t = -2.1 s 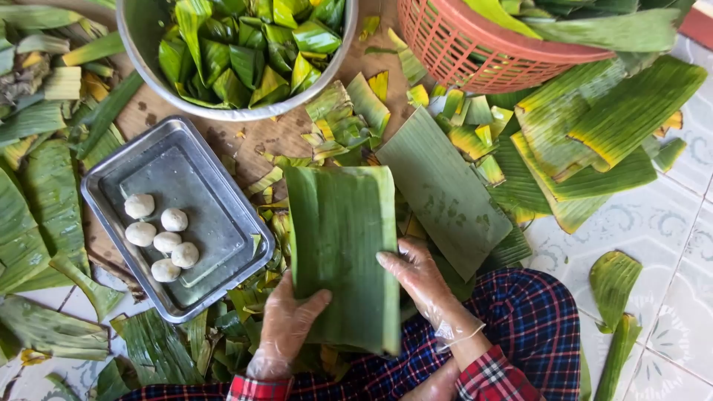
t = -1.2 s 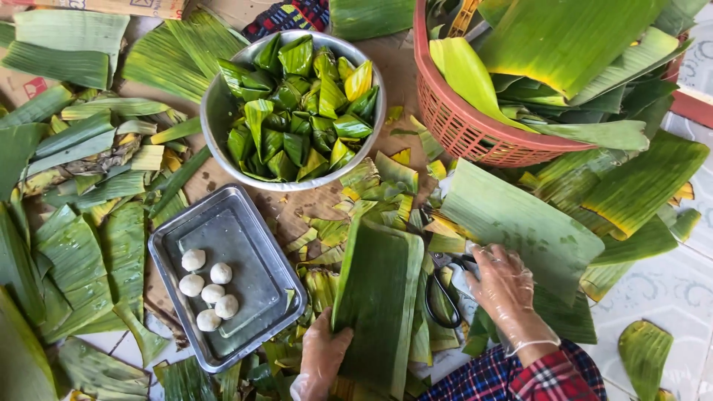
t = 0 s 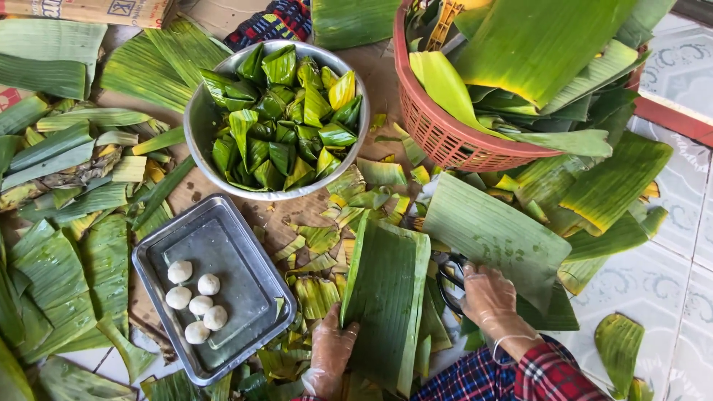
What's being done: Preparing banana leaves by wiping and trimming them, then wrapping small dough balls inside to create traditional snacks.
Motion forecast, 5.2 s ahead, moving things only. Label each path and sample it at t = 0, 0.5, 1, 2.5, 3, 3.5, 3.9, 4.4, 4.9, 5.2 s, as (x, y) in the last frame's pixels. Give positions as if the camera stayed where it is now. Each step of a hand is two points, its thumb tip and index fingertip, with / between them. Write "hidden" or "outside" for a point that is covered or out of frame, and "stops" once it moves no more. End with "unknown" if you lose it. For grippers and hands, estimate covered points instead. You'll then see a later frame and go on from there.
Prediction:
green banana leaf wrapper: (385, 301) (353, 302) (384, 295) hidden hidden (393, 288) (365, 289) (367, 291) (376, 322) (375, 306)
black-handled scissors: (450, 278) (455, 274) (440, 188) (326, 78) (326, 67) (416, 157) (526, 273) stops
red and navy patterned cloth: (273, 22) (273, 22) (273, 22) hidden hidden (360, 111) (381, 178) (380, 170) (365, 244) (364, 216)
left hand: (355, 325)/(339, 300) (337, 334)/(317, 318) (356, 340)/(337, 318) unknown
right hand: (470, 293)/(472, 274) (479, 301)/(470, 271) (440, 207)/(442, 198) (317, 96)/(344, 92) (329, 80)/(346, 73) (425, 191)/(420, 175) (545, 304)/(553, 275) (404, 204)/(403, 189) (372, 282)/(333, 251) (362, 200)/(375, 158)

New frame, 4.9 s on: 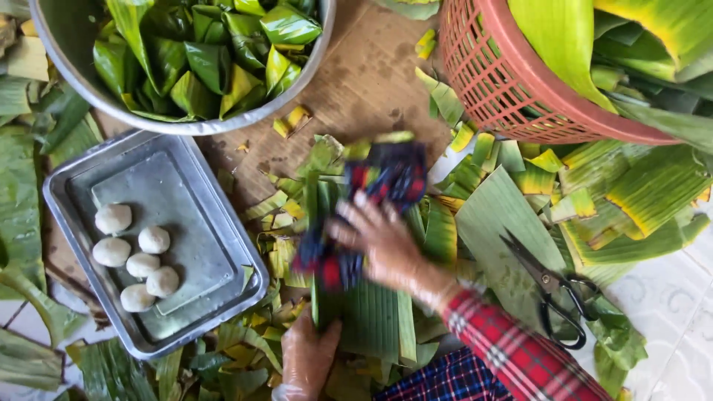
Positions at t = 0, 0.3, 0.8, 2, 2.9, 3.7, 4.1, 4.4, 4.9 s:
green banana leaf wrapper: (362, 301) (362, 281) (361, 295) (357, 267) (324, 285) (342, 317) (341, 300) (347, 311) (345, 300)
red and navy patterned cloth: (362, 212) (371, 185) (357, 186) (439, 146) stops
left hand: (337, 323)/(323, 309) (338, 326)/(324, 303) (337, 334)/(327, 323) (343, 326)/(338, 310) (279, 299)/(293, 301) (313, 329)/(325, 312) (320, 325)/(330, 322) (298, 313)/(344, 302) (322, 317)/(325, 311)
right hand: (365, 258)/(323, 221) (378, 172)/(403, 111) (367, 200)/(375, 202) (393, 282)/(422, 249) (357, 338)/(345, 291) (399, 331)/(395, 277) (385, 334)/(376, 318) (382, 325)/(394, 318) (383, 312)/(378, 298)

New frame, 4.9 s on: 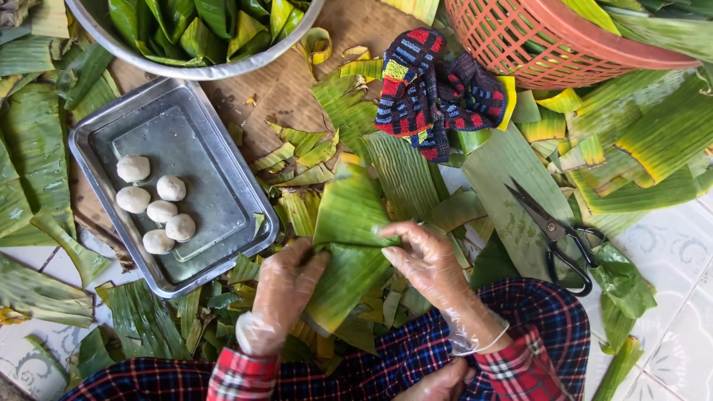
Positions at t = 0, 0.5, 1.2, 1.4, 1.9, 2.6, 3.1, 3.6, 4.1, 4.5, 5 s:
green banana leaf wrapper: (349, 243) (362, 238) (373, 256) (364, 299) (359, 298) (365, 261) (337, 265) (245, 314) (315, 334) (321, 348) (338, 362)
black-handled scissors: (554, 229) (554, 229) (554, 229) (554, 229) (554, 229) (554, 229) (548, 234) (601, 231) (410, 338) (425, 353) (410, 342)
left hand: (327, 258)/(330, 255) (320, 254)/(324, 242) (325, 253)/(330, 254) (315, 250)/(327, 254) (325, 259)/(322, 253) (342, 279)/(350, 261) (320, 285)/(320, 263) (222, 348)/(211, 308) (286, 359)/(285, 315) (290, 367)/(299, 323) (307, 375)/(307, 329)
right hand: (384, 253)/(380, 238) (382, 253)/(430, 193) (379, 272)/(376, 251) (366, 290)/(359, 275) (364, 295)/(353, 276) (362, 317)/(353, 310) (575, 278)/(578, 239) (607, 284)/(620, 255) (455, 341)/(424, 335) (455, 343)/(424, 357) (429, 400)/(413, 334)

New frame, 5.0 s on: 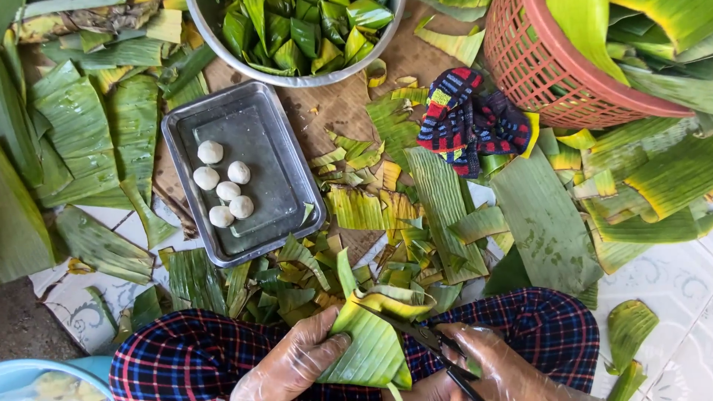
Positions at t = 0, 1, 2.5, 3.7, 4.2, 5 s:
green banana leaf wrapper: (368, 340) (366, 259) (398, 313) (359, 269) (335, 248) (333, 245)
black-handled scissors: (428, 339) (445, 224) (460, 308) (438, 227) (443, 238) (409, 271)
left hand: (342, 345)/(340, 310) (359, 264)/(356, 241) (370, 332)/(367, 284) (362, 279)/(356, 258) (337, 267)/(328, 247) (338, 265)/(326, 242)
right hand: (445, 388)/(432, 331) (455, 257)/(466, 227) (489, 360)/(473, 302) (457, 263)/(469, 228) (451, 274)/(462, 247) (407, 309)/(425, 277)

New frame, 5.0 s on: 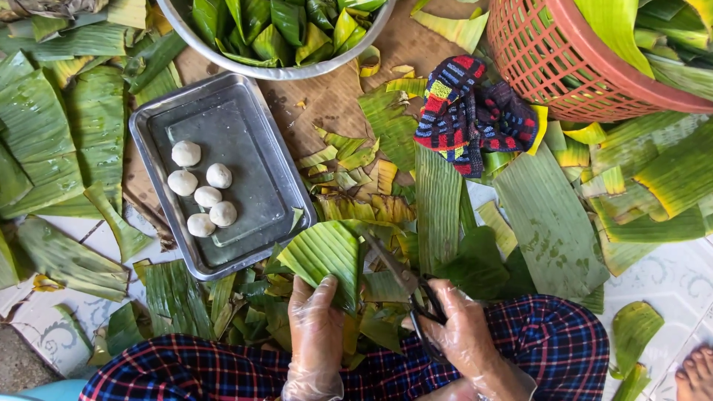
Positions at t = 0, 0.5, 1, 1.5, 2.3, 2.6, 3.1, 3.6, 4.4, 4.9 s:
green banana leaf wrapper: (325, 256) (375, 295) (397, 284) (398, 294) (400, 308) (389, 295) (381, 298) (380, 309) (373, 297) (381, 304)
black-handled scissors: (408, 281) (425, 230) stops
left hand: (330, 279)/(318, 253) (377, 309)/(376, 286) (379, 316)/(321, 253) (390, 320)/(366, 291) (388, 324)/(388, 323) (355, 315)/(375, 295) (363, 323)/(362, 309) (361, 358)/(368, 302) (378, 316)/(382, 299) (393, 327)/(394, 309)
right hand: (405, 320)/(425, 286) (379, 326)/(376, 305) (399, 298)/(405, 277) (399, 299)/(402, 277) (403, 293)/(404, 277) (402, 294)/(408, 279) (411, 285)/(407, 276) (412, 287)/(407, 278) (429, 293)/(422, 284) (435, 284)/(422, 273)

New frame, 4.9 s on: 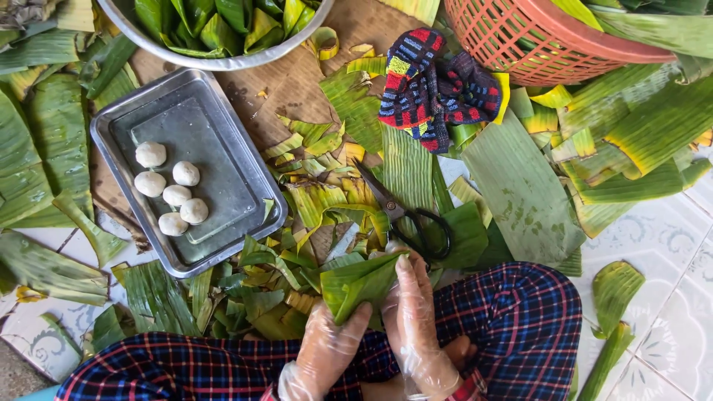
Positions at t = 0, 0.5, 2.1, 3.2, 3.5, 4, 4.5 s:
green banana leaf wrapper: (356, 285) (368, 303) (376, 317) (387, 333) (378, 328) (380, 319) (381, 318)
white dough ball: (186, 173) (186, 173) (186, 173) (186, 173) (186, 173) (175, 151) hidden
left hand: (370, 306)/(372, 289) (390, 354)/(388, 322) (264, 201)/(257, 214) (285, 247)/(284, 244) (256, 212)/(256, 180) (207, 190)/(222, 169) (207, 174)/(198, 172)
right hand: (405, 260)/(395, 251) (395, 308)/(398, 262) (461, 333)/(378, 266) (398, 277)/(388, 250) (380, 240)/(368, 221) (394, 261)/(376, 244) (394, 262)/(379, 246)

